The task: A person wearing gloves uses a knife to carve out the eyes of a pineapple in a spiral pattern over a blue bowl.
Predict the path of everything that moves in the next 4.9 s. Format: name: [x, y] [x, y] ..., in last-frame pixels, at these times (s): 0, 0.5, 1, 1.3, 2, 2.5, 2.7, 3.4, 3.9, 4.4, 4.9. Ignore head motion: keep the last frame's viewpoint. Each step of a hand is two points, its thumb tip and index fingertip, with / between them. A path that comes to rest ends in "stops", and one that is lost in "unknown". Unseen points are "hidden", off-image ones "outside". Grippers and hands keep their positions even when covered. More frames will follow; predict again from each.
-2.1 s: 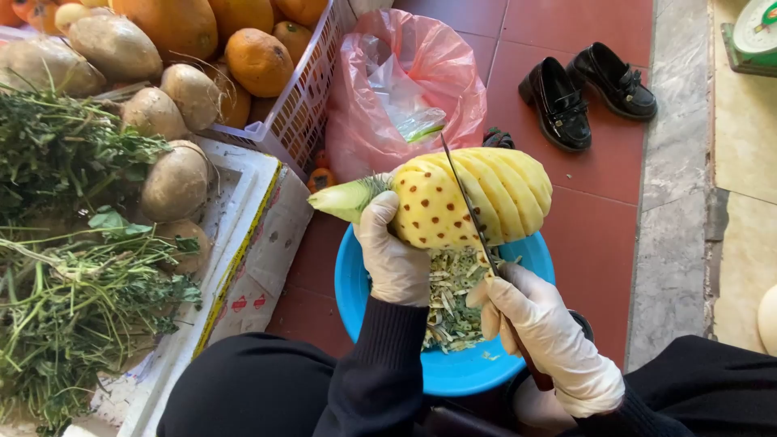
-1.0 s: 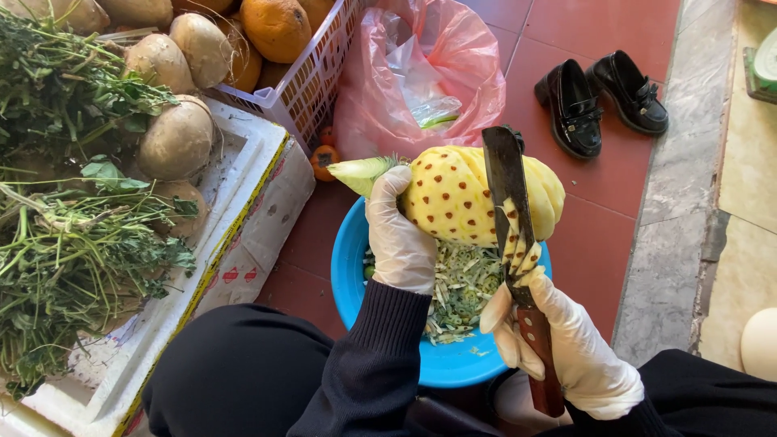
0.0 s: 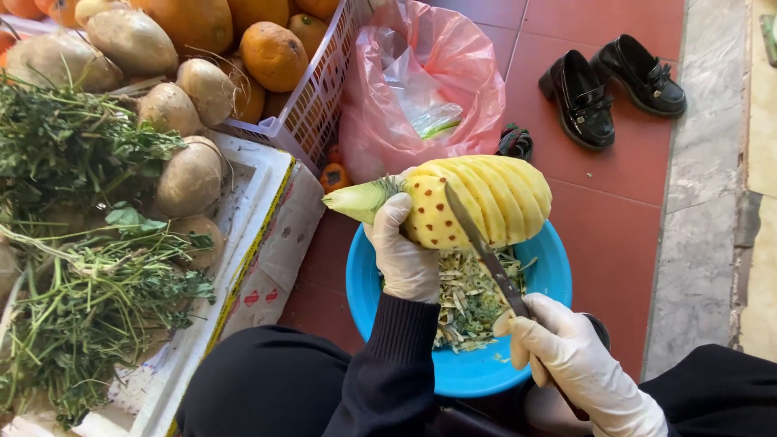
peeled pineapple: [461, 202] [467, 206] [473, 207] [480, 207] [473, 214] [475, 216] [477, 218] [476, 221] [454, 211] stops
knife with wooden handle: [507, 291] [504, 294] [502, 304] [501, 295] [530, 300] [530, 299] [531, 299] [573, 269] [546, 308] [520, 306] [508, 317]
left hand: [399, 205]/[400, 184] [416, 220]/[411, 177] [424, 231]/[409, 181] [438, 232]/[422, 184] [421, 232]/[412, 181] [422, 233]/[413, 180] [428, 238]/[415, 187] [448, 234]/[425, 190] [427, 225]/[404, 181] [428, 226]/[400, 186] [429, 214]/[407, 178]
right hand: [515, 323]/[501, 329] [505, 322]/[501, 331] [508, 334]/[498, 350] [512, 318]/[490, 344] [555, 298]/[510, 358] [562, 300]/[511, 368] [558, 303]/[510, 373] [607, 274]/[532, 335] [557, 314]/[522, 364] [530, 313]/[502, 356] [507, 340]/[498, 348]

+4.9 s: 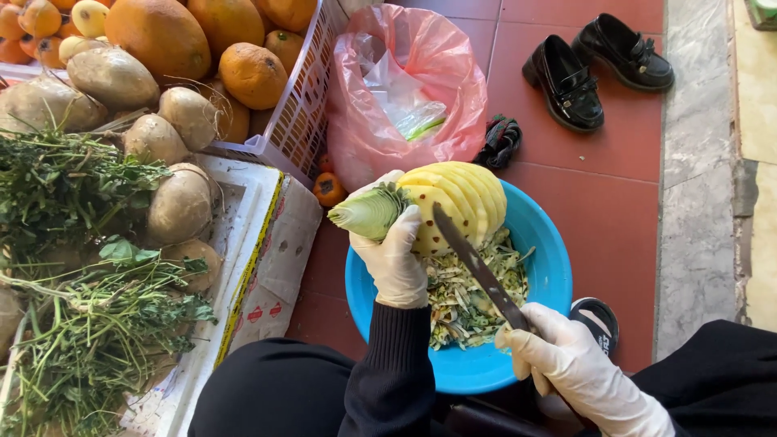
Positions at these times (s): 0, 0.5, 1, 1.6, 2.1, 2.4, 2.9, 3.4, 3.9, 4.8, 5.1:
peeled pineapple: [437, 208] [450, 213] [450, 213] [455, 217] [459, 216] [455, 216] [452, 218] [450, 220] [464, 234] [434, 212] [430, 208]
knife with wooden handle: [507, 308] [501, 300] [500, 299] [500, 303] [499, 293] [533, 294] [522, 297] [526, 298] [520, 285] [506, 306] [521, 300]
left hand: [414, 216]/[388, 182] [432, 227]/[401, 196] [440, 226]/[404, 190] [450, 232]/[402, 199] [458, 239]/[415, 204] [439, 233]/[403, 194] [431, 234]/[396, 195] [432, 236]/[398, 196] [453, 246]/[420, 208] [418, 223]/[380, 194] [395, 216]/[369, 197]
right hand: [509, 332]/[501, 341] [506, 330]/[507, 344] [508, 330]/[509, 344] [508, 331]/[506, 354] [506, 308]/[498, 337] [556, 301]/[511, 359] [549, 292]/[510, 364] [552, 298]/[515, 367] [542, 278]/[504, 338] [520, 307]/[498, 367] [537, 311]/[504, 362]

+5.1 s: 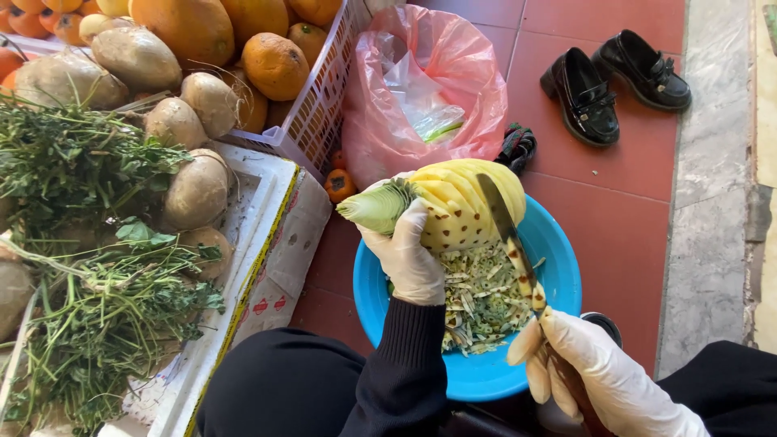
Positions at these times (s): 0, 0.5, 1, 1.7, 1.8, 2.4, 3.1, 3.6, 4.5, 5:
peeled pineapple: [452, 204] [459, 201] [461, 198] [469, 199] [471, 200] [474, 201] [465, 201] [450, 198] [438, 198] [413, 175]
knife with wooden handle: [537, 301] [507, 307] [503, 302] [535, 288] [532, 288] [524, 286] [542, 300] [559, 309] [611, 293] [560, 272]
left hand: [416, 209]/[391, 189] [408, 209]/[394, 180] [408, 211]/[403, 177] [415, 206]/[408, 179] [416, 207]/[410, 178] [419, 207]/[408, 184] [437, 207]/[410, 177] [441, 205]/[402, 176] [396, 204]/[375, 176] [371, 180]/[350, 161]
right hand: [553, 312]/[516, 362] [506, 329]/[501, 343] [503, 328]/[502, 337] [557, 291]/[511, 354] [557, 291]/[513, 352] [548, 285]/[505, 347] [564, 311]/[528, 373] [577, 320]/[540, 372] [615, 314]/[566, 339] [563, 255]/[539, 299]

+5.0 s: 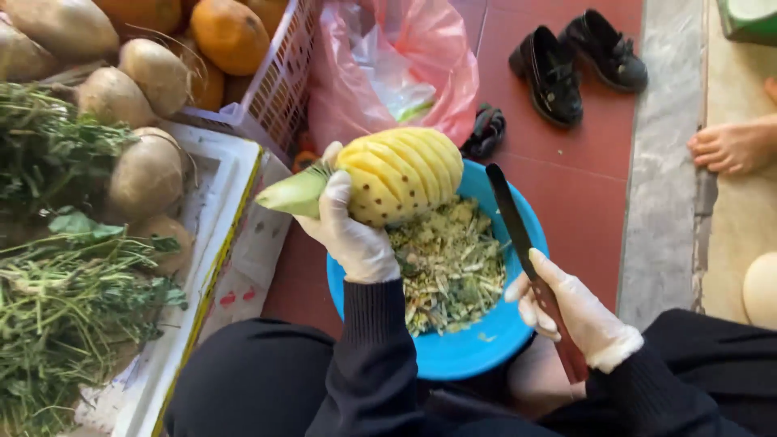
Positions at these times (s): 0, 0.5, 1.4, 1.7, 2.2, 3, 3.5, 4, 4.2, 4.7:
peeled pineapple: [384, 177] [379, 198] [407, 206] [412, 204] [414, 201] [421, 209] [435, 210] [434, 215] [441, 218] [457, 223]
knife with wooden handle: [534, 272] [483, 228] [480, 295] [479, 292] [473, 298] [508, 298] [500, 294] [497, 294] [500, 293] [502, 269]
left hand: [339, 183]/[318, 162] [329, 203]/[317, 186] [339, 218]/[342, 196] [344, 217]/[343, 197] [346, 220]/[344, 193] [354, 217]/[356, 185] [358, 215]/[366, 195] [362, 223]/[376, 181] [373, 228]/[380, 183] [396, 231]/[392, 193]
right hand: [537, 255]/[514, 300] [531, 225]/[508, 254] [478, 318]/[479, 321] [478, 317]/[475, 314] [476, 327]/[480, 336] [530, 310]/[493, 368] [522, 300]/[488, 363] [518, 303]/[486, 367] [520, 299]/[483, 360] [519, 273]/[478, 331]

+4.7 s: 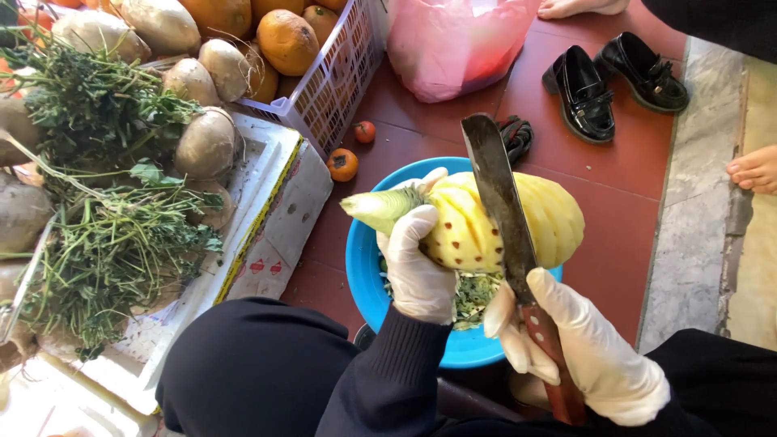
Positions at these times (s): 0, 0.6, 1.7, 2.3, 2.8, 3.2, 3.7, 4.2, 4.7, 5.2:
peeled pineapple: [483, 221] [450, 207] [451, 206] [451, 209] [453, 210] [449, 213] [456, 204] [458, 203] [466, 201] [474, 203]
knife with wooden handle: [522, 269] [487, 298] [482, 284] [501, 291] [499, 286] [545, 277] [497, 307] [497, 302] [497, 292] [509, 282]
left hand: [424, 222]/[423, 186] [402, 201]/[392, 182] [425, 215]/[403, 193] [408, 202]/[396, 185] [419, 205]/[402, 187] [415, 203]/[400, 186] [383, 196]/[391, 193] [378, 197]/[398, 194] [389, 202]/[398, 198] [397, 199]/[399, 174]
right hand: [539, 275]/[492, 328] [495, 329]/[484, 346] [486, 311]/[479, 329] [525, 303]/[486, 365] [520, 294]/[481, 351] [563, 290]/[513, 330] [493, 336]/[503, 343] [492, 329]/[499, 331] [491, 320]/[498, 320] [508, 320]/[495, 329]

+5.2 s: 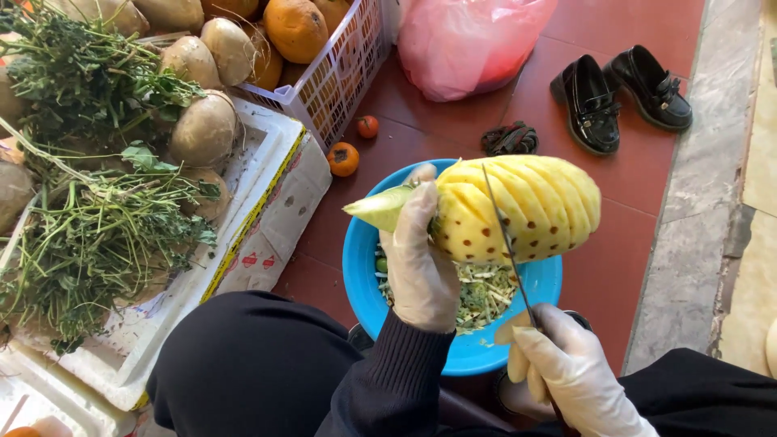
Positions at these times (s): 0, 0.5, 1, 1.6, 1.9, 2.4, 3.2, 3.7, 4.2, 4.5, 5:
peeled pineapple: [500, 209] [479, 219] [481, 221] [490, 226] [478, 220] [467, 215] [467, 216] [454, 207] [449, 207] [458, 212] [460, 213]
knife with wooden handle: [522, 291] [529, 300] [525, 302] [525, 300] [531, 291] [522, 312] [525, 311] [509, 337] [546, 322] [504, 310] [503, 309]
left hand: [421, 198]/[422, 172] [394, 200]/[411, 186] [399, 194]/[432, 183] [414, 203]/[440, 182] [423, 208]/[425, 179] [407, 202]/[417, 177] [416, 206]/[417, 177] [371, 196]/[385, 185] [364, 198]/[382, 179] [373, 201]/[387, 186] [373, 202]/[383, 188]
right hand: [518, 330]/[503, 338] [547, 318]/[501, 367] [549, 315]/[500, 367] [547, 309]/[498, 357] [551, 301]/[503, 344] [539, 334]/[504, 378] [545, 332]/[511, 375] [520, 369]/[508, 379] [557, 349]/[525, 374] [506, 340]/[502, 350] [503, 338]/[502, 347]

